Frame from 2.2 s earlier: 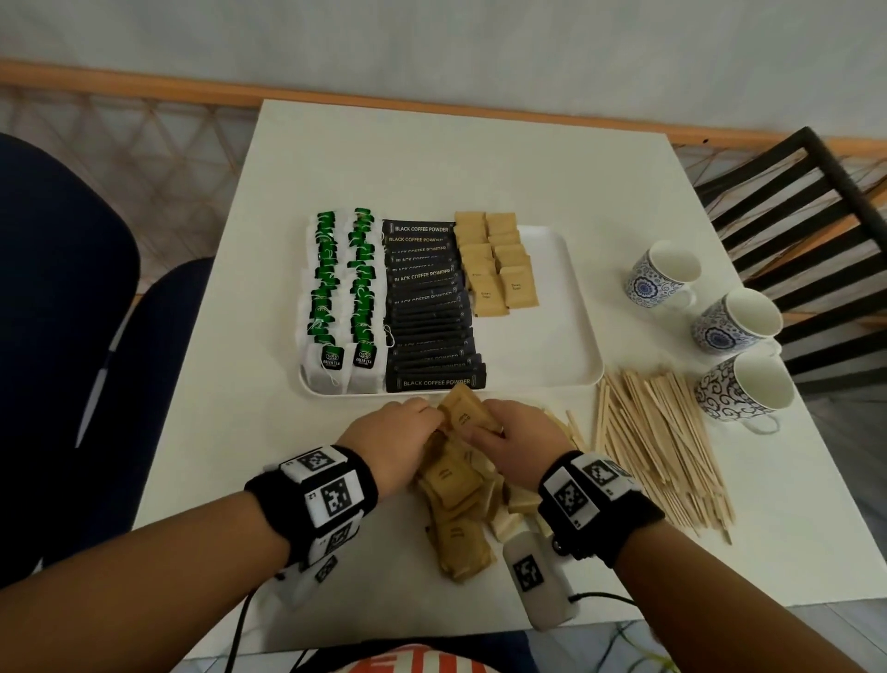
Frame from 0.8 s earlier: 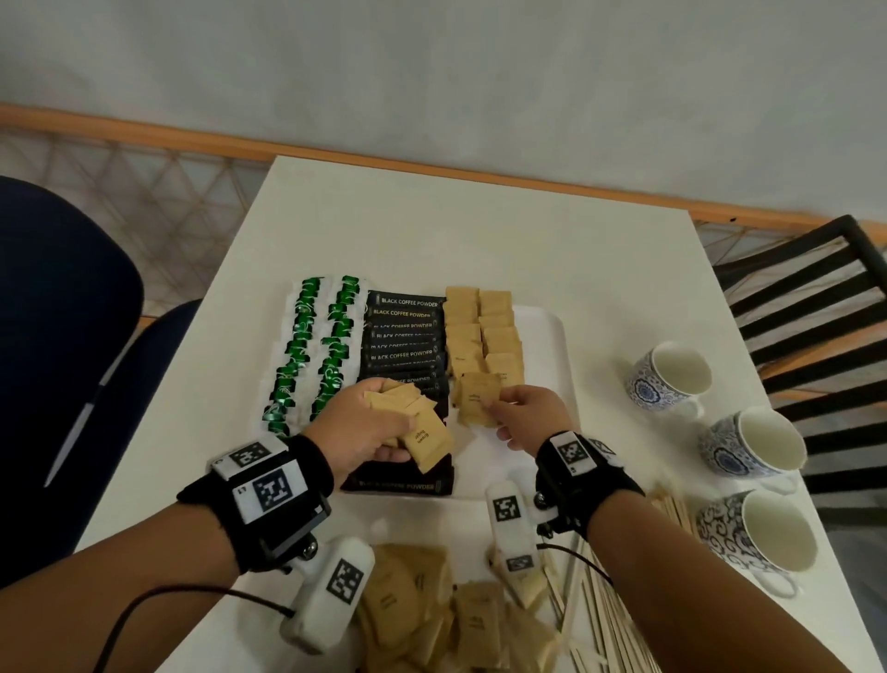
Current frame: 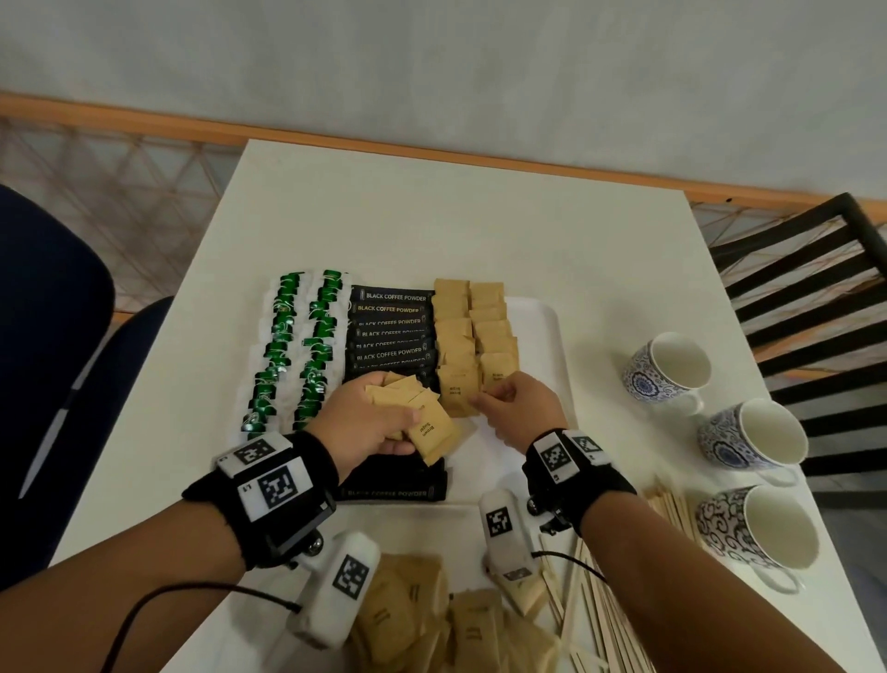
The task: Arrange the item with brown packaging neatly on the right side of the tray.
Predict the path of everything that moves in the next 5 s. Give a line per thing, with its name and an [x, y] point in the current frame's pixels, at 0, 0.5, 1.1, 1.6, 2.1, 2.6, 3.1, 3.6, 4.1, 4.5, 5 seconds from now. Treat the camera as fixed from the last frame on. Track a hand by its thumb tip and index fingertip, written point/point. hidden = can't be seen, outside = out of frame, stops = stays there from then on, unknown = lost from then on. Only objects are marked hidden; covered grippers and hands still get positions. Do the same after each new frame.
bunch of brown sugar packets: [417, 415] [410, 417] [431, 425] [406, 413] [418, 417] [410, 419] [403, 414] [413, 406] [409, 402] stops
brown sugar packet: [460, 394] [460, 388] [476, 451] [464, 442] [466, 426] [478, 393] [454, 387] stops
brown sugar packet: hidden hidden hidden hidden hidden hidden hidden hidden [437, 405] [510, 387] [500, 386]
left hand: [421, 416]/[419, 391] [412, 417]/[410, 391] [434, 427]/[432, 399] [409, 412]/[406, 385] [420, 416]/[417, 389] [409, 418]/[406, 392] [405, 412]/[401, 388] [409, 412]/[408, 384] [426, 406]/[426, 389] [415, 405]/[413, 372] [415, 416]/[418, 379]
right hand: [469, 393]/[490, 400] [475, 388]/[481, 396] [503, 446]/[489, 430] [470, 450]/[466, 425] [486, 435]/[467, 418] [494, 393]/[493, 392] [460, 368]/[466, 364] [440, 376]/[441, 374] [455, 420]/[449, 406] [515, 382]/[521, 387] [501, 377]/[517, 374]

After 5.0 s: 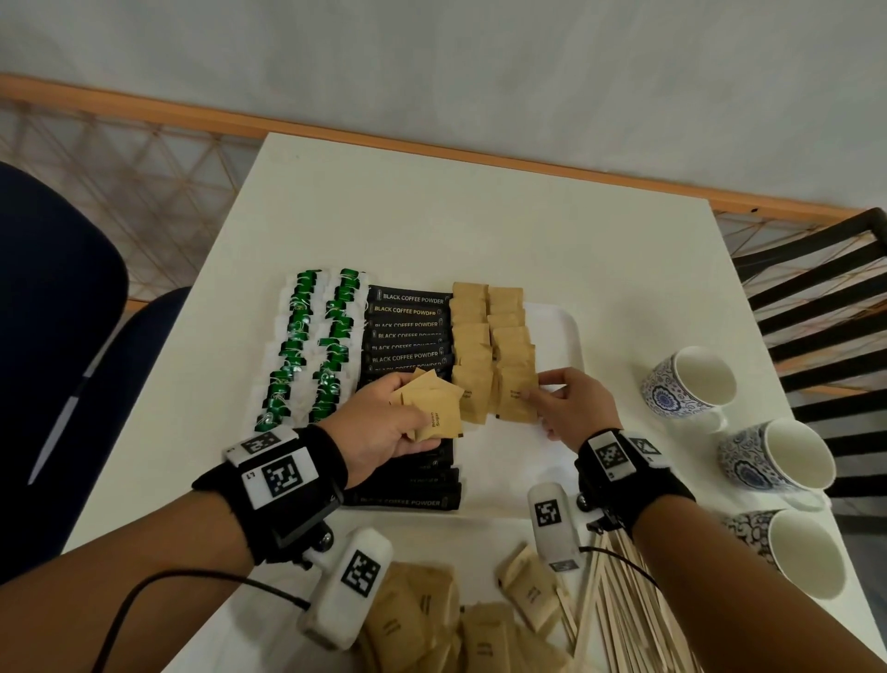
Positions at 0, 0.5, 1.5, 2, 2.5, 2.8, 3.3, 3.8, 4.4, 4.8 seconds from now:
bunch of brown sugar packets: [430, 405] [429, 403] [413, 385] [426, 404] [405, 390] [406, 390] [432, 397] [458, 427] [481, 440] [475, 439]
brown sugar packet: hidden [462, 429] [472, 407] [475, 433] [475, 433] [475, 433] [475, 433] hidden hidden hidden
brown sugar packet: hidden hidden hidden [458, 404] [482, 391] [516, 402] [515, 403] [516, 407] stops
left hand: [431, 423]/[435, 384] [450, 422]/[437, 387] [410, 385]/[411, 365] [428, 408]/[432, 380] [411, 395]/[412, 367] [409, 400]/[414, 368] [421, 401]/[428, 378] [446, 419]/[444, 395] [459, 423]/[464, 413] [443, 402]/[455, 395]
right hand: [519, 385]/[534, 382] [470, 401]/[465, 388] [480, 412]/[497, 400] [473, 382]/[457, 385] [497, 402]/[498, 403] [535, 399]/[533, 412] [533, 406]/[542, 420] [483, 396]/[474, 384] [496, 432]/[509, 425] [477, 455]/[477, 442]

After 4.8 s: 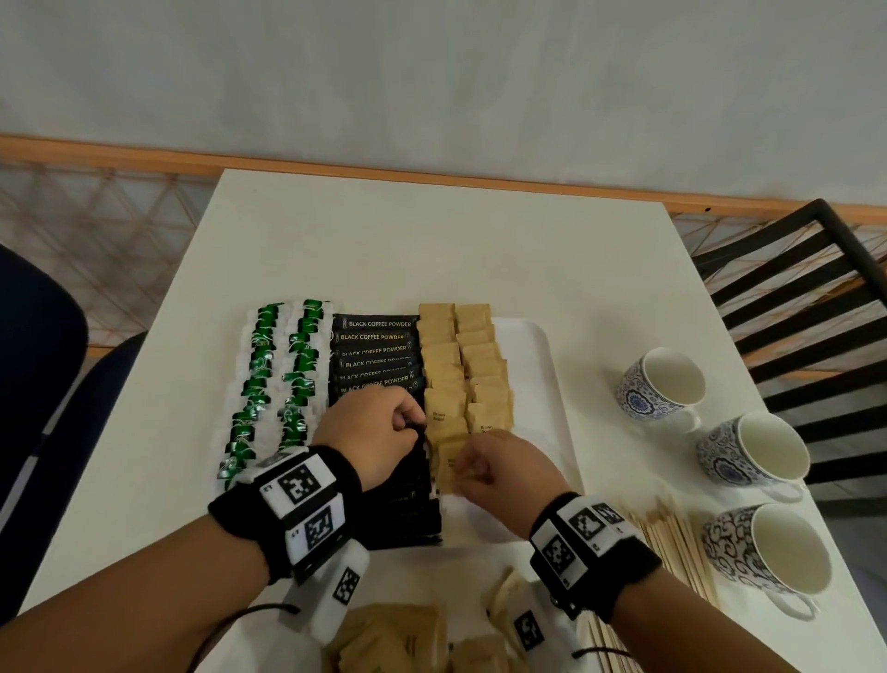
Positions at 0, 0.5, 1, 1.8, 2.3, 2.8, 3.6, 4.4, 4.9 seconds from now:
bunch of brown sugar packets: [452, 462] [439, 425] [452, 468] stops
bunch of brown sugar packets: [416, 642] [416, 642] [416, 642] outside outside outside outside outside outside
brown sugar packet: hidden hidden hidden hidden hidden hidden [395, 537] [433, 512] [508, 465]
left hand: [414, 428]/[426, 420] [379, 435]/[386, 425] outside/[413, 579] outside/[393, 577] outside/[415, 590] [405, 649]/[436, 572] [391, 596]/[392, 550] [434, 577]/[438, 538] [420, 562]/[412, 543]
right hand: [455, 479]/[454, 465] [442, 444]/[439, 437] [510, 598]/[510, 546] outside/[438, 588] outside/[442, 595] [412, 656]/[410, 601] [412, 571]/[377, 567] [461, 523]/[429, 510] [516, 461]/[513, 458]

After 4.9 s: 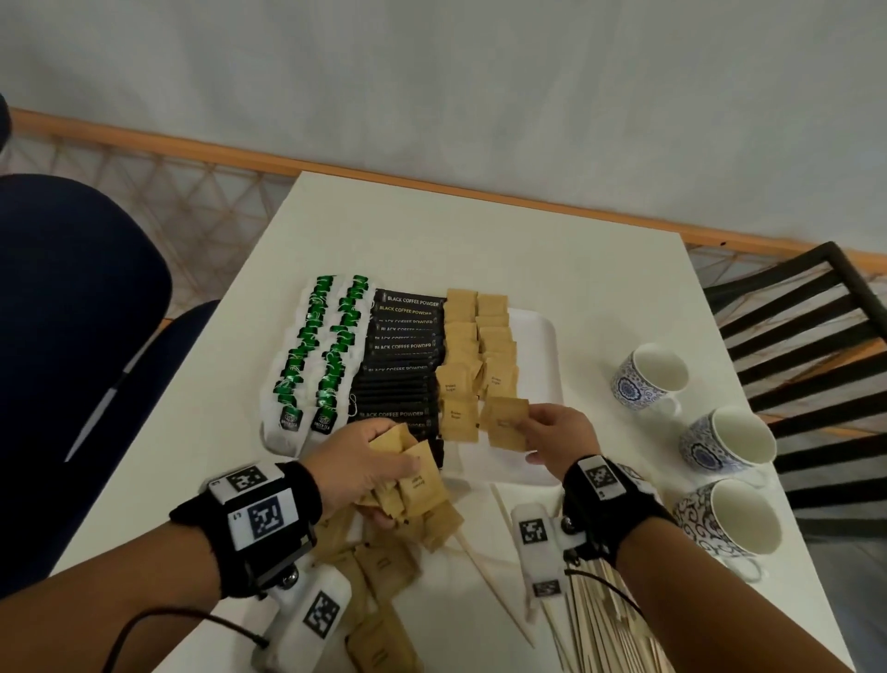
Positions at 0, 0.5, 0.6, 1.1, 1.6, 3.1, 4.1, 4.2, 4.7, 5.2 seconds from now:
bunch of brown sugar packets: [407, 476] [414, 472] [414, 464] [428, 438] [429, 432] [393, 417] [393, 411] [394, 412] [415, 432] [427, 454]
brown sugar packet: [506, 422] [498, 428] [497, 427] [497, 401] hidden hidden hidden hidden hidden hidden
brown sugar packet: hidden hidden hidden hidden [460, 417] [460, 430] [453, 406] [452, 403] [453, 399] [453, 396]
brown sugar packet: hidden hidden hidden hidden hidden hidden hidden hidden [425, 406] [472, 436]
left hand: [423, 463]/[418, 453] [431, 460]/[425, 452] [433, 454]/[427, 445] [429, 432]/[439, 422] [448, 423]/[445, 418] [408, 407]/[415, 404] [392, 415]/[411, 397] [392, 417]/[413, 397] [429, 426]/[431, 415] [451, 437]/[450, 423]
right hand: [513, 418]/[511, 417] [485, 433]/[517, 407] [486, 430]/[515, 404] [488, 405]/[512, 380] [479, 398]/[477, 387] [459, 447]/[473, 419] [451, 423]/[466, 417] [450, 418]/[465, 414] [455, 403]/[448, 404] [464, 436]/[460, 418]

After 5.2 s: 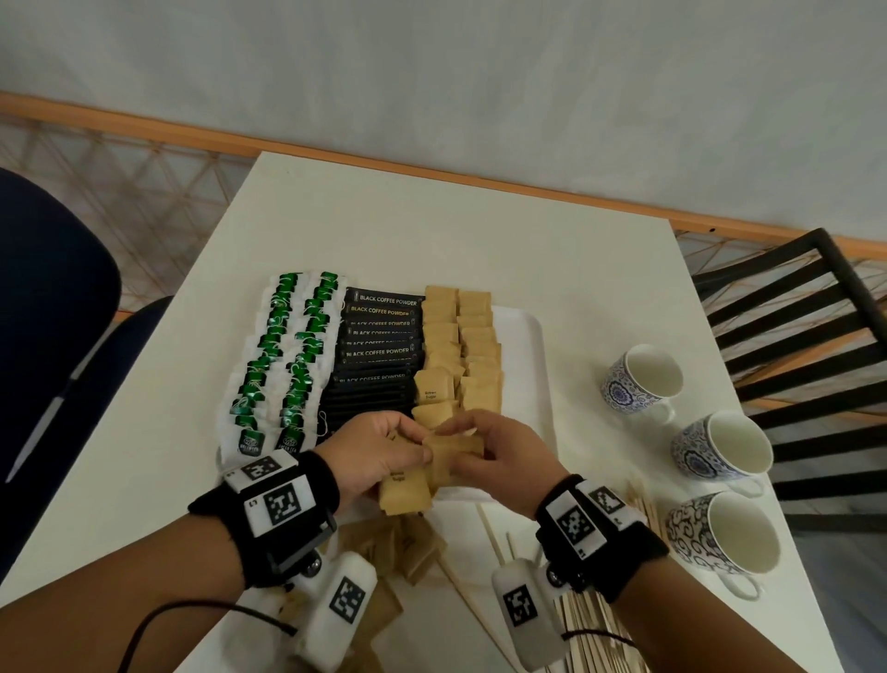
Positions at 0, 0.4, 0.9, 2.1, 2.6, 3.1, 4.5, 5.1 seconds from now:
bunch of brown sugar packets: [405, 483] [394, 490] [402, 475] [407, 434] [399, 430] [385, 416] [397, 422] [422, 441]
brown sugar packet: [455, 458] [488, 451] [473, 456] hidden hidden hidden [486, 451] [480, 438]
brown sugar packet: hidden hidden hidden [434, 436] [450, 425] [439, 445] [437, 453] hidden
left hand: [431, 459]/[431, 444] [417, 471]/[417, 453] [401, 473]/[417, 440] [414, 436]/[419, 399] [397, 423]/[405, 400] [373, 419]/[393, 391] [395, 437]/[406, 402] [411, 429]/[413, 415]
right hand: [446, 459]/[441, 438] [488, 438]/[489, 435] [477, 469]/[473, 464] [439, 435]/[442, 407] [461, 429]/[451, 410] [451, 438]/[440, 426] [491, 449]/[507, 451] [477, 422]/[488, 413]

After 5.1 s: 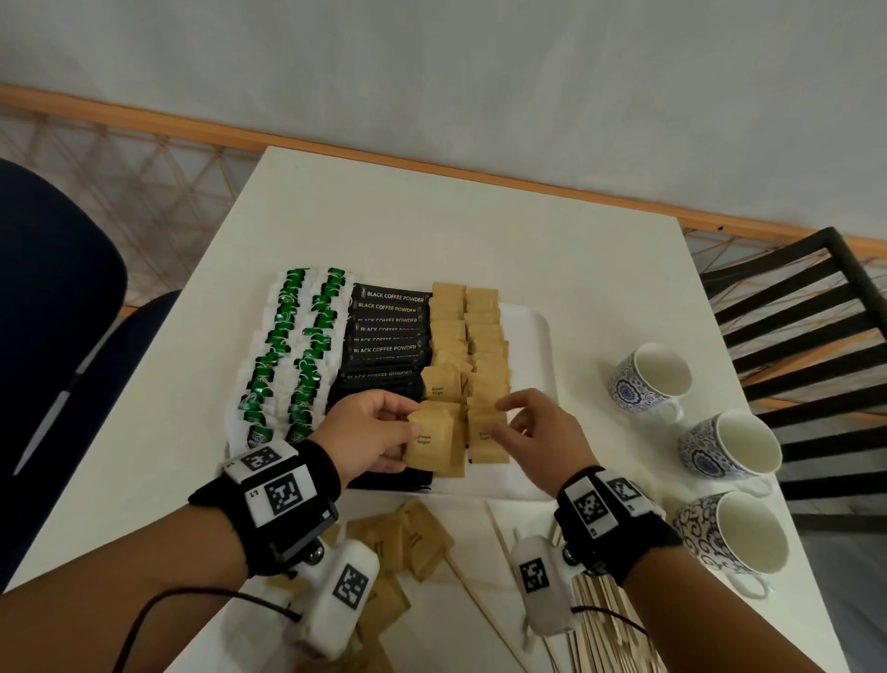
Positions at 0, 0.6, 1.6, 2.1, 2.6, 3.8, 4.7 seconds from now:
brown sugar packet: [488, 436] [492, 452] [493, 462] [493, 462] [493, 462] hidden hidden
bunch of brown sugar packets: [385, 555] [385, 555] [368, 576] [366, 548] [360, 546] [329, 530] [344, 500]
brown sugar packet: hidden hidden hidden hidden hidden [476, 474] [445, 452]
left hand: [420, 427]/[421, 412] [411, 434]/[416, 422] outside/[371, 536] [370, 613]/[339, 501] [339, 617]/[331, 535] [335, 519]/[343, 505] [345, 502]/[355, 479]
right hand: [485, 420]/[496, 410] [498, 443]/[502, 444] [424, 549]/[419, 511] [398, 582]/[406, 503] [422, 557]/[407, 512] [475, 479]/[490, 474] [448, 437]/[445, 428]

